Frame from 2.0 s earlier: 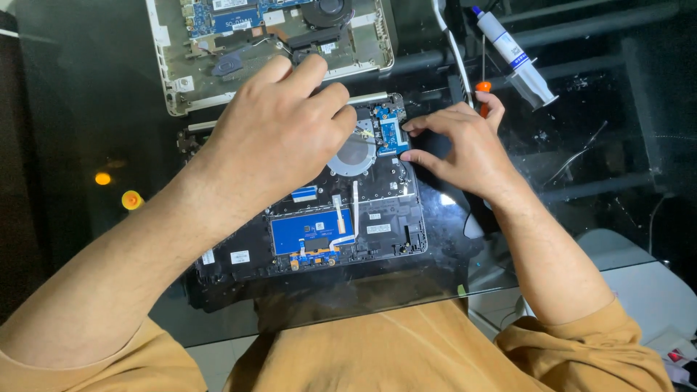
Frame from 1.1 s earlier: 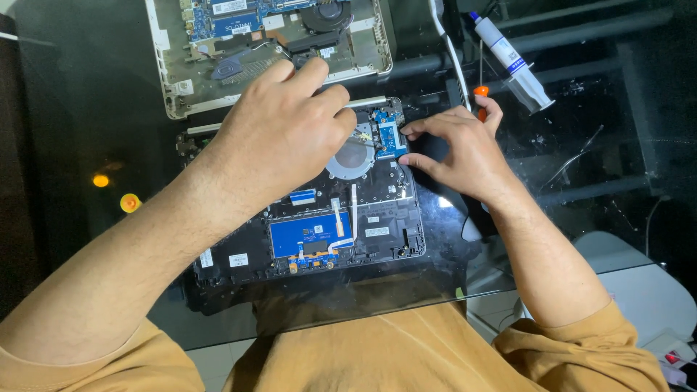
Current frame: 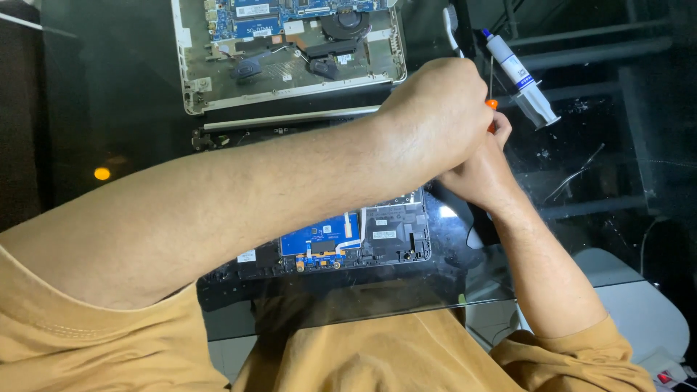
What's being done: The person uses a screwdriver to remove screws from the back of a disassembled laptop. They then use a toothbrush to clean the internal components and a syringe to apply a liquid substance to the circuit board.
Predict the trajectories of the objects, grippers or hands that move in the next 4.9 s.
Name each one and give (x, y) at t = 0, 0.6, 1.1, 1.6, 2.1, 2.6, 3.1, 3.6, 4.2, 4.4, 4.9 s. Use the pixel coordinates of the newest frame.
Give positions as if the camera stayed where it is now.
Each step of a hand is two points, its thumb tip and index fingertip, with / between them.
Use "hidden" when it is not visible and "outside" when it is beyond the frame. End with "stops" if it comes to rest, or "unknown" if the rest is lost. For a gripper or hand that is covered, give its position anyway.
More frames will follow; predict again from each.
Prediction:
thin black screwdriver with tape on its shaft: hidden hidden hidden hidden hidden hidden (387, 130) (319, 135) (312, 142) (314, 144) (302, 128)
left hand: (428, 132)/(426, 137) (437, 116)/(421, 126) (442, 115)/(428, 128) (435, 115)/(426, 120) (449, 100)/(446, 111) (448, 80)/(439, 89) (350, 125)/(324, 119) (272, 154)/(269, 144) (268, 154)/(271, 158) (271, 155)/(275, 160) (257, 144)/(259, 143)
right hand: (427, 160)/(430, 143) (411, 164)/(429, 129) (420, 155)/(425, 143) (414, 152)/(422, 152) (423, 145)/(421, 149) (421, 138)/(406, 148) (422, 143)/(419, 146) (381, 155)/(385, 152) (339, 135)/(335, 135) (341, 134)/(334, 130) (394, 109)/(401, 76)

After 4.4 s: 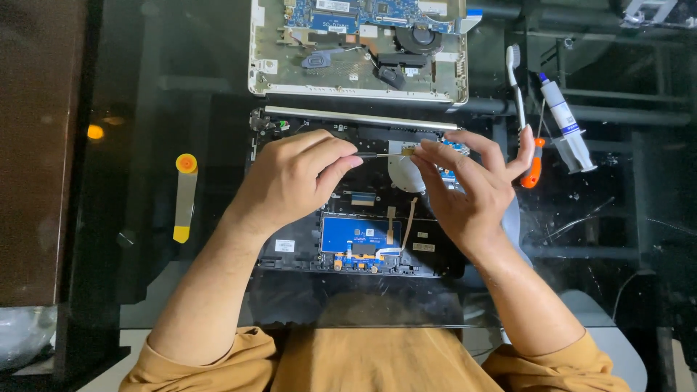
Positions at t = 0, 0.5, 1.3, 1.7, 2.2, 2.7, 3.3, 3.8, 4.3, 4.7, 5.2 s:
thin black screwdriver with tape on its shaft: (401, 154) (387, 136) (451, 130) (450, 131) (449, 129) hidden hidden hidden hidden hidden hidden
left hand: (357, 156)/(357, 161) (340, 142)/(340, 141) (419, 94)/(416, 106) (424, 96)/(423, 104) (428, 93)/(424, 103) (498, 98)/(481, 110) (496, 107)/(487, 102) (502, 100)/(494, 101) (504, 99)/(501, 100) (504, 96)/(500, 96) (508, 98)/(496, 101)
right hand: (423, 149)/(423, 144) (471, 134)/(491, 107) (458, 178)/(463, 121) (456, 179)/(462, 123) (457, 179)/(462, 123) (455, 180)/(461, 131) stops

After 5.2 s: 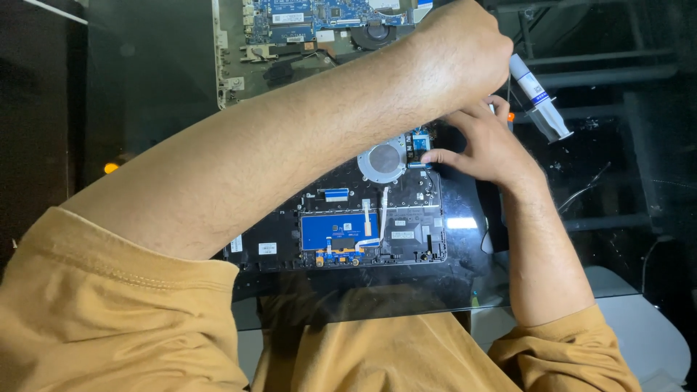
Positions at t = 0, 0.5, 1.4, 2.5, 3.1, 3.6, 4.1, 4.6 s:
thin black screwdriver with tape on its shaft: hidden hidden hidden (357, 162) (358, 169) (336, 130) (286, 102) (281, 101)
left hand: (459, 77)/(449, 81) (467, 83)/(454, 91) (409, 74)/(400, 92) (318, 172)/(317, 171) (319, 177)/(320, 175) (292, 155)/(297, 162) (252, 137)/(274, 157) (250, 133)/(271, 153)
right hand: (423, 162)/(427, 118) (422, 134)/(428, 127) (436, 128)/(425, 118) (382, 157)/(381, 158) (375, 164)/(374, 160) (427, 134)/(451, 108) (444, 140)/(441, 119) (430, 172)/(428, 143)

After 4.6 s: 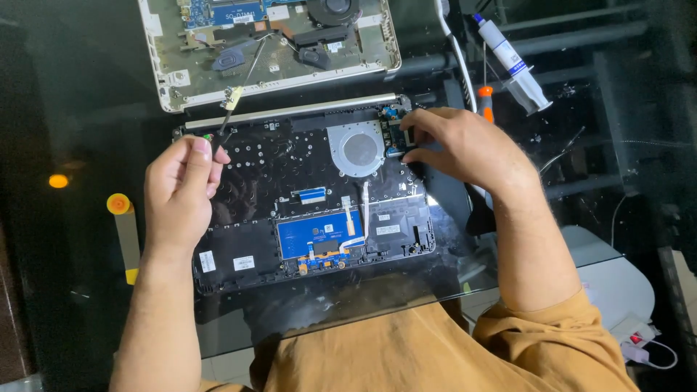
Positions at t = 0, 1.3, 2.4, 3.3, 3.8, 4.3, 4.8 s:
thin black screwdriver with tape on its shaft: (232, 100) (259, 156) (401, 95) hidden hidden hidden hidden
left hand: (201, 142)/(230, 163) (197, 184)/(205, 173) (380, 46)/(371, 67) (443, 76)/(425, 70) (438, 53)/(425, 53) (444, 46)/(424, 53) (427, 45)/(418, 51)
right hand: (410, 162)/(405, 130) (440, 179)/(447, 143) (405, 140)/(408, 94) (405, 142)/(408, 108) (406, 144)/(406, 99) (408, 148)/(409, 93) (406, 150)/(408, 93)

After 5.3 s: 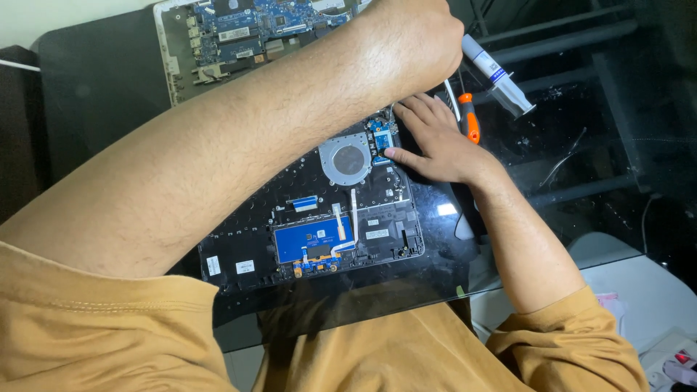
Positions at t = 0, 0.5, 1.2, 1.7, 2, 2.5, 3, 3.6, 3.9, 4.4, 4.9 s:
thin black screwdriver with tape on its shaft: hidden hidden hidden (387, 103) (374, 87) (314, 112) (281, 121) (273, 118) (273, 119) (267, 116) (261, 118)
left hand: (411, 51)/(397, 59) (414, 56)/(410, 61) (409, 56)/(400, 67) (386, 58)/(373, 67) (314, 49)/(318, 74) (270, 119)/(257, 118) (243, 142)/(239, 142) (237, 140)/(232, 139) (235, 141)/(231, 139) (226, 139)/(224, 137) (222, 140)/(220, 136)
right hand: (386, 153)/(390, 103) (390, 129)/(397, 113) (391, 122)/(386, 110) (397, 115)/(395, 108) (397, 116)/(393, 116) (392, 117)/(382, 112) (389, 122)/(390, 116) (386, 120)/(389, 107) (389, 119)/(390, 113) (397, 94)/(392, 92) (364, 65)/(362, 68)

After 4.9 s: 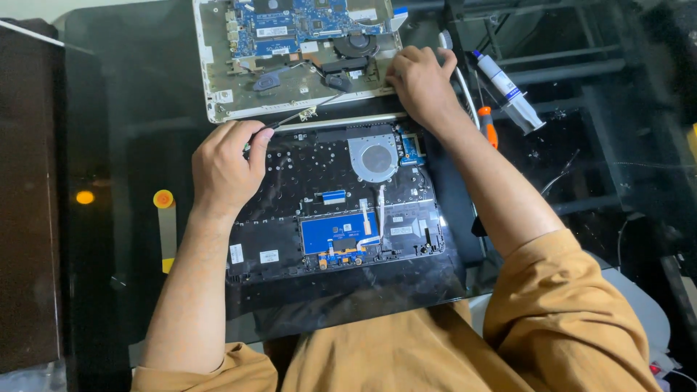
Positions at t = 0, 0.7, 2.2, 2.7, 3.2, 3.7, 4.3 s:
thin black screwdriver with tape on its shaft: (306, 113) (376, 112) (422, 109) (424, 104) stops
left hand: (267, 131)/(264, 127) (341, 105)/(342, 96) (440, 59)/(423, 52) (441, 75)/(436, 64) (454, 66)/(446, 59) (454, 58)/(444, 54) (442, 59)/(430, 58)
right hand: (395, 77)/(393, 79) (420, 145)/(428, 117) (420, 152)/(422, 121) (418, 151)/(422, 120) (417, 149)/(421, 118) (418, 149)/(420, 118) (419, 150)/(430, 115)

